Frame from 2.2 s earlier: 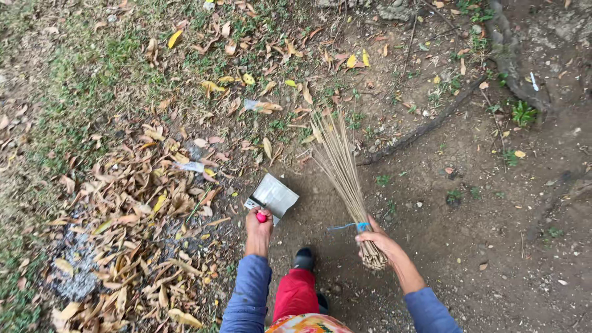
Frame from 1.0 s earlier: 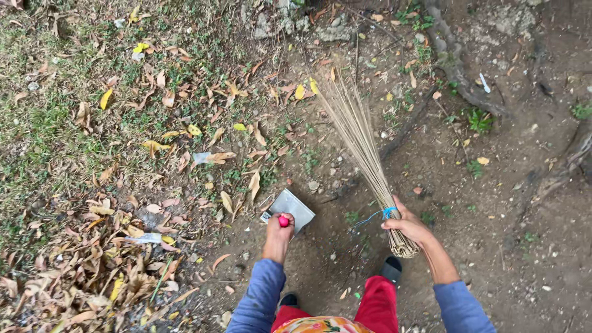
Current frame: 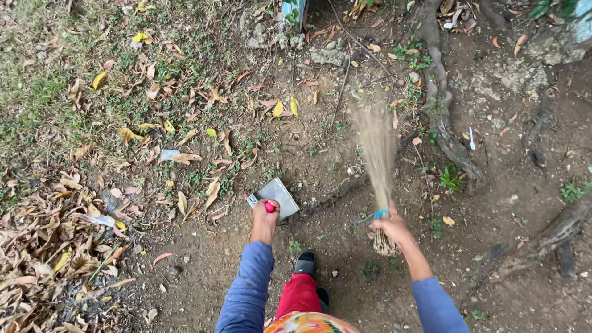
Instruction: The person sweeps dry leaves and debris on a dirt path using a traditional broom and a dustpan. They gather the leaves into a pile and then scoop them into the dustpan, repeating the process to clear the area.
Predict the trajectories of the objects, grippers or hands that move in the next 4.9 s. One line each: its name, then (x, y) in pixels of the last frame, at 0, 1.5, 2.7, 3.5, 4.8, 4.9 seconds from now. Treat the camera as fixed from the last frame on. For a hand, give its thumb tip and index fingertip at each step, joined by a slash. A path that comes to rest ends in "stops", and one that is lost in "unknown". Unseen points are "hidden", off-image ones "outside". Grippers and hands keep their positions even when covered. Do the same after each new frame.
stick broom with blue tie: (380, 180) (420, 106) (368, 140) (348, 131) (338, 93) (325, 110)
metal dustpan with pink handle: (274, 201) (322, 158) (319, 163) (312, 165) (309, 160) (308, 160)
broad yellow leaf: (278, 109) (278, 109) (278, 109) (299, 79) (283, 90) (283, 90)
left hand: (269, 195)/(268, 195) (317, 131)/(313, 137) (314, 140)/(314, 146) (307, 147)/(301, 153) (300, 141)/(295, 146) (301, 141)/(301, 150)
right hand: (374, 223)/(392, 201) (443, 146)/(445, 121) (375, 159)/(374, 160) (378, 149)/(364, 141) (343, 123)/(343, 114) (333, 135)/(332, 127)

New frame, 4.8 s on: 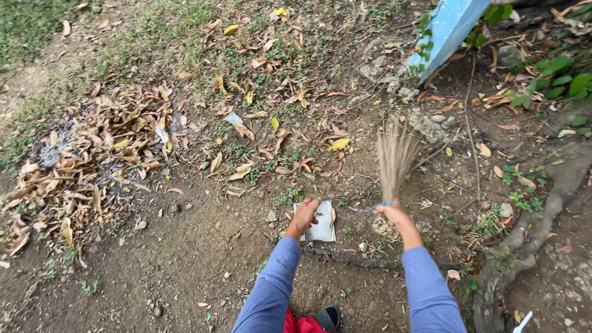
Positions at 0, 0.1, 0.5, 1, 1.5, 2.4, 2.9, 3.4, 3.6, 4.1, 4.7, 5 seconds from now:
stick broom with blue tie: (391, 181) (367, 187) (361, 205) (339, 215) (355, 221) (283, 224) (257, 217) (201, 226) (200, 214) (216, 213) (249, 197) (222, 187)
metal dustpan with pink handle: (314, 221) (314, 221) (312, 223) (309, 225) (282, 224) (186, 237) (184, 240) (182, 238) (180, 240) (179, 237) (183, 232) (193, 219)
broad yellow leaf: (339, 144) (339, 144) (216, 172) (192, 193) stops
narrow yellow leaf: hidden hidden (228, 174) (205, 187) stops
left hand: (319, 199)/(313, 199) (319, 200)/(316, 206) (319, 204)/(317, 212) (319, 209)/(315, 217) (263, 196)/(267, 205) (195, 220)/(200, 226) (193, 228)/(196, 234) (190, 227)/(193, 233) (186, 227)/(190, 233) (187, 227)/(190, 233) (191, 215)/(193, 220) (196, 200)/(200, 205)
right hand: (372, 213)/(384, 202) (355, 216)/(363, 205) (391, 255)/(390, 229) (341, 252)/(346, 232) (327, 253)/(345, 243) (266, 246)/(274, 251) (245, 259)/(258, 243) (196, 242)/(199, 245) (212, 247)/(216, 242) (213, 236)/(219, 236) (233, 219)/(241, 218) (245, 210)/(244, 212)

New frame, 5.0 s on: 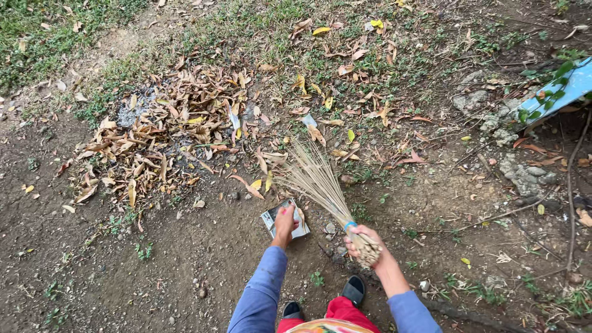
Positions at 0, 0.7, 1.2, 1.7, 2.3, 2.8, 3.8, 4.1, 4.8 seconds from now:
stick broom with blue tie: (331, 199) (430, 194) (454, 179) (392, 182) (392, 178) (385, 193) (397, 171) (437, 151) (399, 170)
metal dustpan with pink handle: (285, 220) (343, 195) (346, 194) (344, 193) stops
left hand: (293, 202)/(293, 207) (346, 189)/(344, 196) (360, 182)/(351, 183) (357, 182)/(349, 184) (354, 183)/(349, 190) (351, 185)/(345, 188) (346, 180)/(343, 188) stops
right hand: (354, 229)/(348, 229) (420, 218)/(426, 213) (447, 227)/(460, 204) (410, 222)/(405, 206) (394, 206)/(392, 195) (381, 215)/(383, 208) (420, 205)/(413, 192) (433, 190)/(448, 170) (426, 210)/(423, 189)

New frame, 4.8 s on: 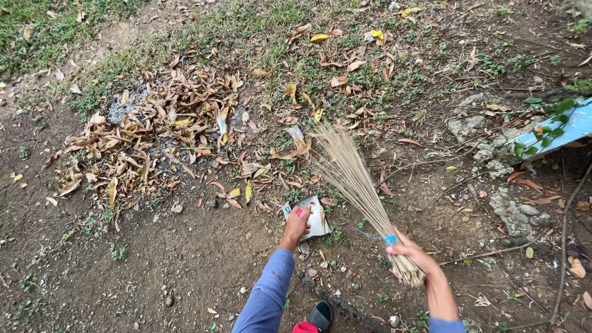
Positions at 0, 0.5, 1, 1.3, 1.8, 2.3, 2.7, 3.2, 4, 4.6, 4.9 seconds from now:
stick broom with blue tie: (368, 203) (331, 206) (348, 209) (280, 214) (283, 226) (257, 218) (259, 232) (277, 214) (215, 223) (170, 201) (184, 224)
metal dustpan with pink handle: (307, 217) (302, 219) (278, 227) (233, 219) (196, 226) (196, 225) (196, 229) (194, 224) (143, 209) (131, 216) (133, 219)
broad yellow leaf: (234, 192) (234, 192) (234, 192) (234, 192) (234, 192) (234, 192) (234, 192) (234, 192) (234, 192) (225, 192) (199, 194)
left hand: (310, 206)/(307, 213) (309, 210)/(305, 217) (261, 207)/(264, 214) (228, 205)/(231, 213) (210, 210)/(212, 219) (214, 215)/(215, 222) (217, 218)/(217, 226) (200, 207)/(201, 213) (149, 195)/(152, 202) (137, 198)/(140, 208) (134, 199)/(139, 207)
right hand: (388, 252)/(393, 226) (320, 237)/(325, 225) (329, 239)/(341, 228) (265, 229)/(266, 233) (254, 246)/(269, 238) (246, 253)/(254, 247) (246, 249)/(252, 250) (249, 247)/(280, 234) (187, 236)/(203, 233) (161, 226)/(169, 226) (160, 226)/(164, 229)

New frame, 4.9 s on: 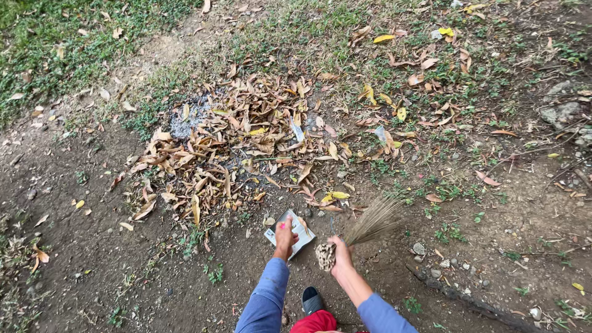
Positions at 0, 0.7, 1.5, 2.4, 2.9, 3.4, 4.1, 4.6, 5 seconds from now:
stick broom with blue tie: (356, 233) (344, 202) (382, 189) (434, 174) (420, 166) (412, 160) (347, 153) (326, 157) (357, 157)
metal dustpan with pink handle: (290, 234) (285, 232) (301, 216) (354, 185) (356, 183) (331, 167) (297, 156) (278, 158) (264, 165)
pale plastic wrapper scrap: (379, 133) (379, 133) (379, 133) (376, 122) (364, 124) (364, 124) (311, 103) (307, 118) (307, 118)
left hand: (289, 213)/(290, 221) (282, 215)/(284, 224) (302, 187)/(307, 198) (361, 174)/(360, 186) (346, 171)/(348, 181) (316, 158)/(318, 166) (290, 153)/(292, 159) (270, 158)/(275, 164) (262, 160)/(267, 165)
right hand: (329, 238)/(331, 241) (334, 235)/(340, 225) (388, 227)/(396, 208) (468, 205)/(451, 193) (413, 189)/(410, 189) (421, 192)/(420, 178) (368, 182)/(365, 175) (318, 175)/(319, 180) (350, 179)/(352, 177)

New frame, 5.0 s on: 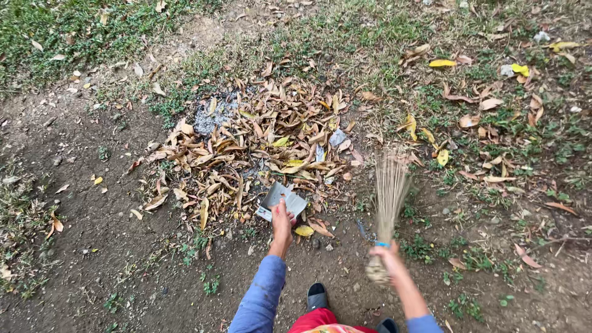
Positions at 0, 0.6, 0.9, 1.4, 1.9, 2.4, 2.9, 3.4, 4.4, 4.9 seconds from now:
stick broom with blue tie: (386, 220) (368, 206) (428, 208) outside (589, 227) outside outside outside outside outside
metal dustpan with pink handle: (281, 203) (299, 199) (345, 194) (446, 181) (486, 182) (478, 183) stops
left hand: (281, 199)/(285, 203) (310, 188)/(312, 194) (355, 180)/(354, 187) (438, 171)/(435, 177) (486, 173)/(480, 182) (490, 173)/(481, 180) stops
right hand: (373, 246)/(375, 240) (384, 247)/(380, 241) (428, 258)/(425, 252) (584, 275)/outside outside/(581, 259) outside outside outside outside (574, 225)/(574, 221)

